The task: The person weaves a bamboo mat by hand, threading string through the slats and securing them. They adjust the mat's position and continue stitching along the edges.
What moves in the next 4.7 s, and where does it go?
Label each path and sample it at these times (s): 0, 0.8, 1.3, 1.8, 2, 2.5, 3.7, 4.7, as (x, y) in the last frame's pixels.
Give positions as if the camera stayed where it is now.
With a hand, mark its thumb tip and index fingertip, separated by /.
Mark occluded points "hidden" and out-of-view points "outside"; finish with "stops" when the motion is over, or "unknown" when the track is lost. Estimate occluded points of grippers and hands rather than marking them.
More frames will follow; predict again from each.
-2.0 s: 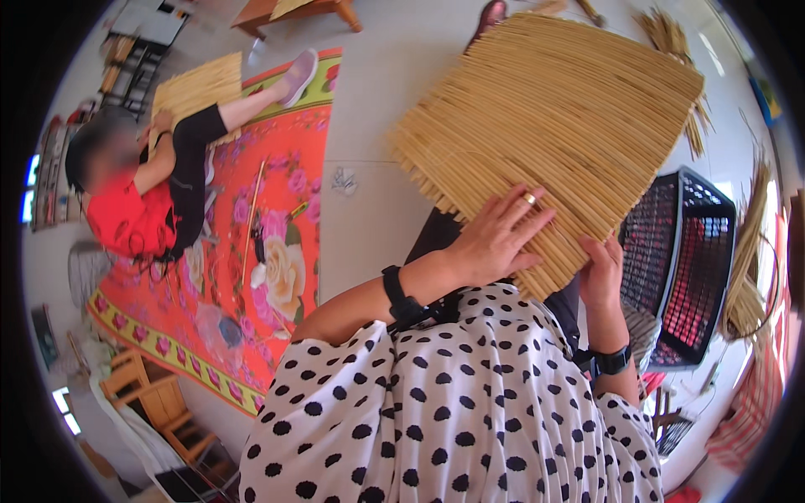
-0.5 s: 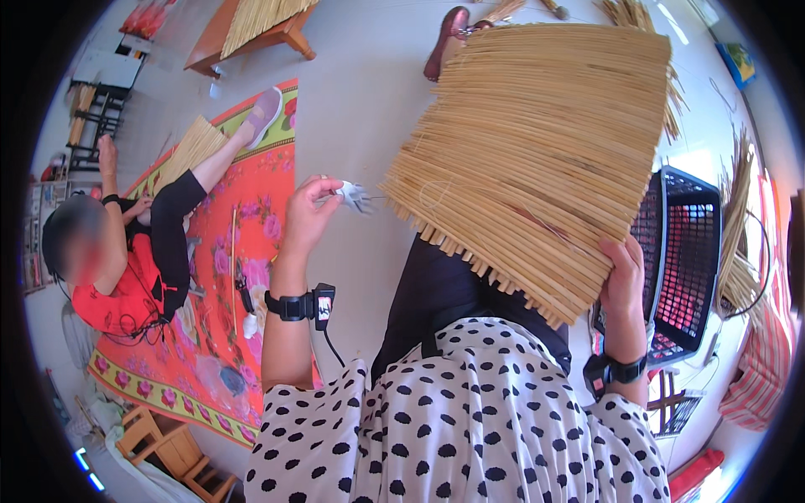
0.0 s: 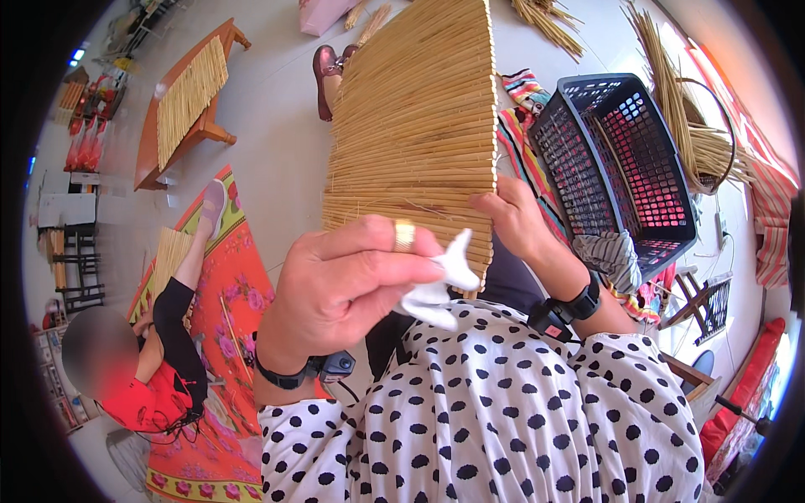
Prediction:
woven bamboo mat: (421, 126) (417, 87) (421, 81) (397, 52) (387, 12) (449, 185) (334, 184) (361, 175)
small white and blue cloth: (443, 279) (474, 201) (474, 214) (436, 197) (449, 140) outside (420, 332) (344, 257)
needle with white string: (388, 201) (462, 170) (460, 166) (413, 127) hidden hidden hidden (391, 262)
left hand: (413, 275)/(435, 261) (434, 162)/(433, 159) (421, 183)/(419, 183) (378, 128)/(378, 125) (367, 42)/(364, 42) outside (350, 282)/(341, 285) (316, 280)/(312, 269)
right hand: (474, 198)/(462, 189) (446, 200)/(448, 210) (445, 203)/(449, 212) (396, 158)/(406, 169) (387, 82)/(408, 109) (364, 30)/(398, 26) (375, 286)/(409, 272) (416, 243)/(423, 225)

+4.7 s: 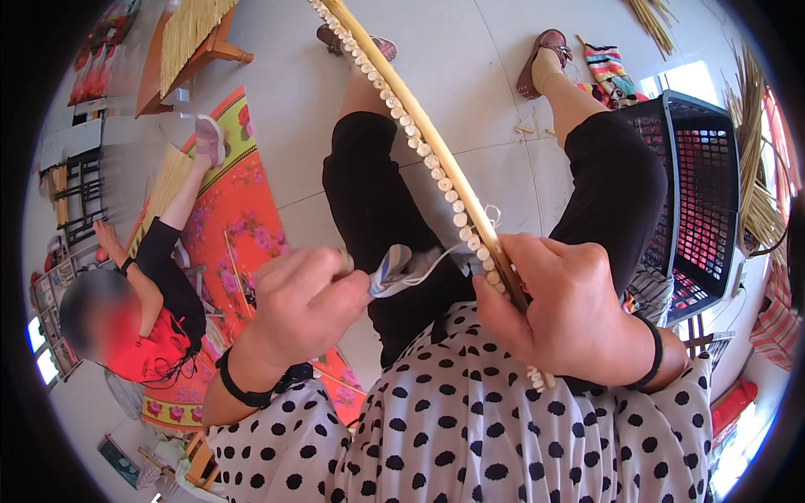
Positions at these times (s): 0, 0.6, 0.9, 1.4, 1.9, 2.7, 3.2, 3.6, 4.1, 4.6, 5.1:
woven bamboo mat: (434, 163) (476, 149) (488, 145) (470, 170) (438, 152) (445, 142) (439, 139) (437, 140) (438, 141) (430, 157) (430, 157)
small white and blue cloth: (396, 270) (423, 217) (310, 259) (347, 266) (436, 254) (471, 262) (455, 254) (466, 260) (456, 260) (357, 261) (315, 238)
needle with white string: (440, 255) (451, 223) (392, 239) (378, 237) (448, 250) (482, 256) (469, 246) (476, 254) (476, 256) (514, 237) (484, 238)
left hand: (354, 287)/(352, 281) (413, 232)/(387, 214) (249, 282)/(253, 265) (320, 248)/(327, 248) (418, 255)/(397, 250) (461, 267)/(434, 262) (447, 261)/(415, 253) (455, 270)/(422, 258) (446, 276)/(410, 262) (339, 258)/(318, 233) (298, 237)/(276, 221)
right hand: (494, 280)/(507, 257) (550, 211)/(568, 234) (572, 200)/(596, 232) (561, 199)/(586, 226) (509, 253)/(501, 213) (504, 250)/(502, 239) (500, 251)/(507, 205) (497, 245)/(496, 230) (508, 241)/(509, 228) (542, 223)/(547, 218) (529, 216)/(528, 212)

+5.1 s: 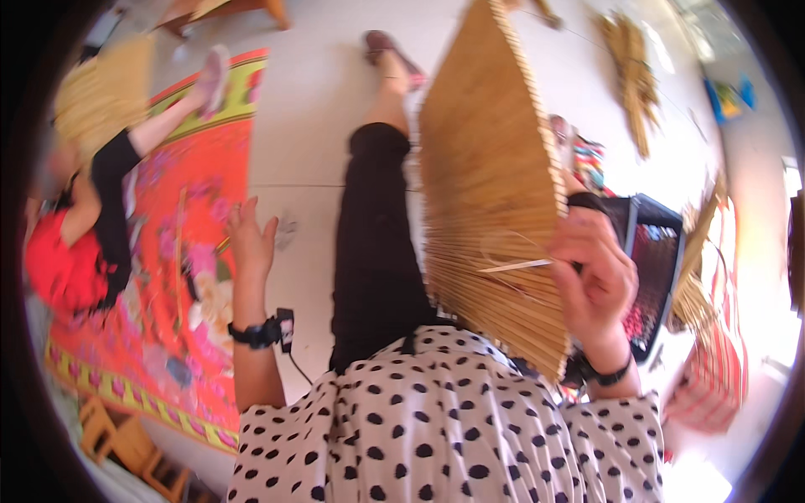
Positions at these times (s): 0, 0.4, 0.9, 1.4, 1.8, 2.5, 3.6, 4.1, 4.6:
woven bamboo mat: (493, 189) (510, 173) (517, 157) (525, 182) (510, 189) (514, 195) (572, 194) (554, 190) (525, 182)
needle with white string: (516, 265) (514, 261) (501, 239) (464, 190) (509, 257) hidden (468, 302) (501, 316) (504, 319)
left hand: (272, 220)/(257, 194) (509, 272)/(517, 235) (524, 253)/(527, 240) (460, 205)/(471, 204) (502, 263)/(507, 250) (433, 270)/(441, 273) (493, 237)/(492, 241) (530, 249)/(523, 259) (537, 271)/(540, 285)
right hand: (553, 257)/(560, 252) (549, 257)/(558, 255) (538, 263)/(553, 256) (561, 247)/(580, 225) (557, 242)/(552, 227) (513, 351)/(518, 263) (554, 294)/(548, 267) (555, 290)/(558, 266) (569, 259)/(571, 265)

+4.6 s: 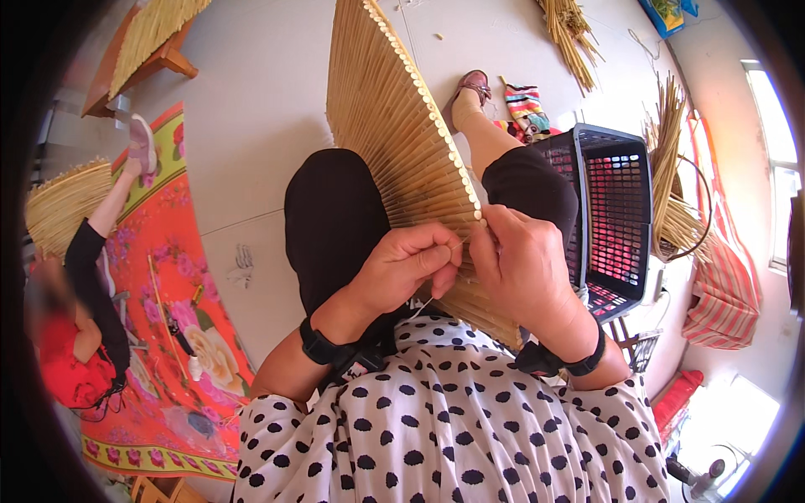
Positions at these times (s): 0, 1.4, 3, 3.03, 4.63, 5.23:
needle with white string: (423, 308) (465, 245) (472, 268) (472, 269) (472, 270) (457, 272)
left hand: (446, 247)/(456, 261) (450, 247)/(455, 246) (465, 274)/(454, 275) (464, 275)/(454, 276) (463, 281)/(462, 272) (456, 272)/(453, 267)
right hand: (482, 224)/(488, 229) (499, 206)/(507, 211) (463, 180)/(493, 202) (463, 181)/(493, 202) (461, 136)/(489, 164) (478, 226)/(497, 236)

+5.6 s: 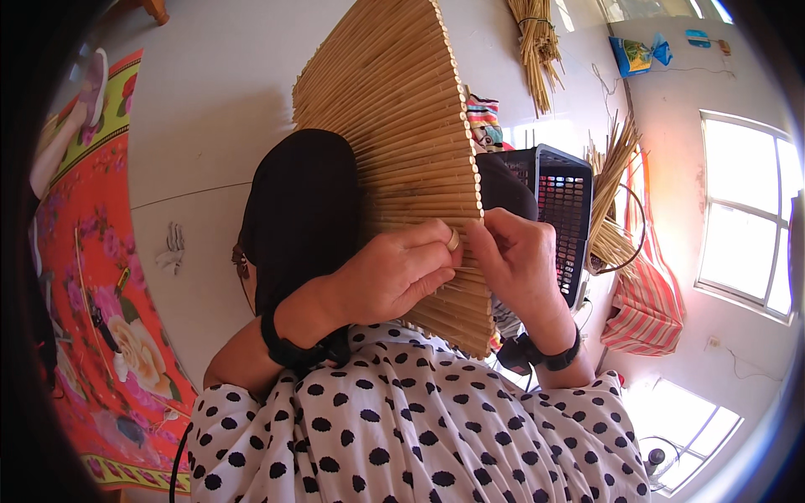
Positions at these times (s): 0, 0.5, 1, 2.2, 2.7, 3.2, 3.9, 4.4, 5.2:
woven bamboo mat: (405, 153) (408, 146) (410, 162) (413, 168) (428, 170) (411, 152) (390, 161) stops
needle with white string: (450, 277) (440, 270) (437, 233) (420, 260) (404, 256) (428, 252) (404, 227) (439, 238) (445, 237)
left hand: (451, 275)/(446, 269) (439, 250)/(435, 253) (421, 238)/(436, 215) (419, 258)/(420, 256) (396, 267)/(394, 268) (431, 249)/(420, 264) (383, 226)/(405, 210) (424, 240)/(427, 238) (426, 242)/(432, 239)
right hand: (468, 226)/(480, 237) (473, 229)/(478, 235) (471, 263)/(481, 228) (456, 276)/(462, 236) (445, 302)/(453, 234) (461, 294)/(463, 233) (463, 267)/(464, 233) (468, 266)/(470, 240) (470, 266)/(471, 240)

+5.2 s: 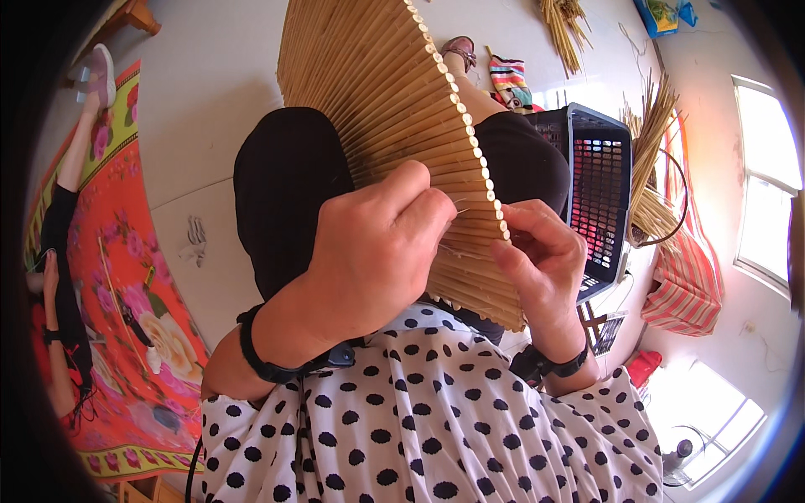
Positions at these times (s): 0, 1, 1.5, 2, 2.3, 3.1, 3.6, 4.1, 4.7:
woven bamboo mat: (396, 126) (386, 141) (394, 131) (386, 121) (387, 123) (397, 121) (395, 123) stops
needle with white string: (458, 211) (336, 265) (319, 286) hidden hidden hidden hidden hidden hidden
left hand: (436, 219)/(440, 215) (320, 273)/(323, 263) (305, 288)/(310, 274) (317, 278)/(329, 266) (316, 274)/(331, 264) (325, 268)/(335, 269) (326, 269)/(331, 272) (323, 275)/(327, 269) (352, 258)/(353, 255)
right hand: (492, 244)/(493, 213) (436, 344)/(432, 237) (456, 353)/(436, 241) (461, 357)/(439, 239) (461, 356)/(441, 236) (462, 342)/(447, 230) (464, 341)/(441, 235) (464, 343)/(437, 240) (461, 335)/(442, 234)

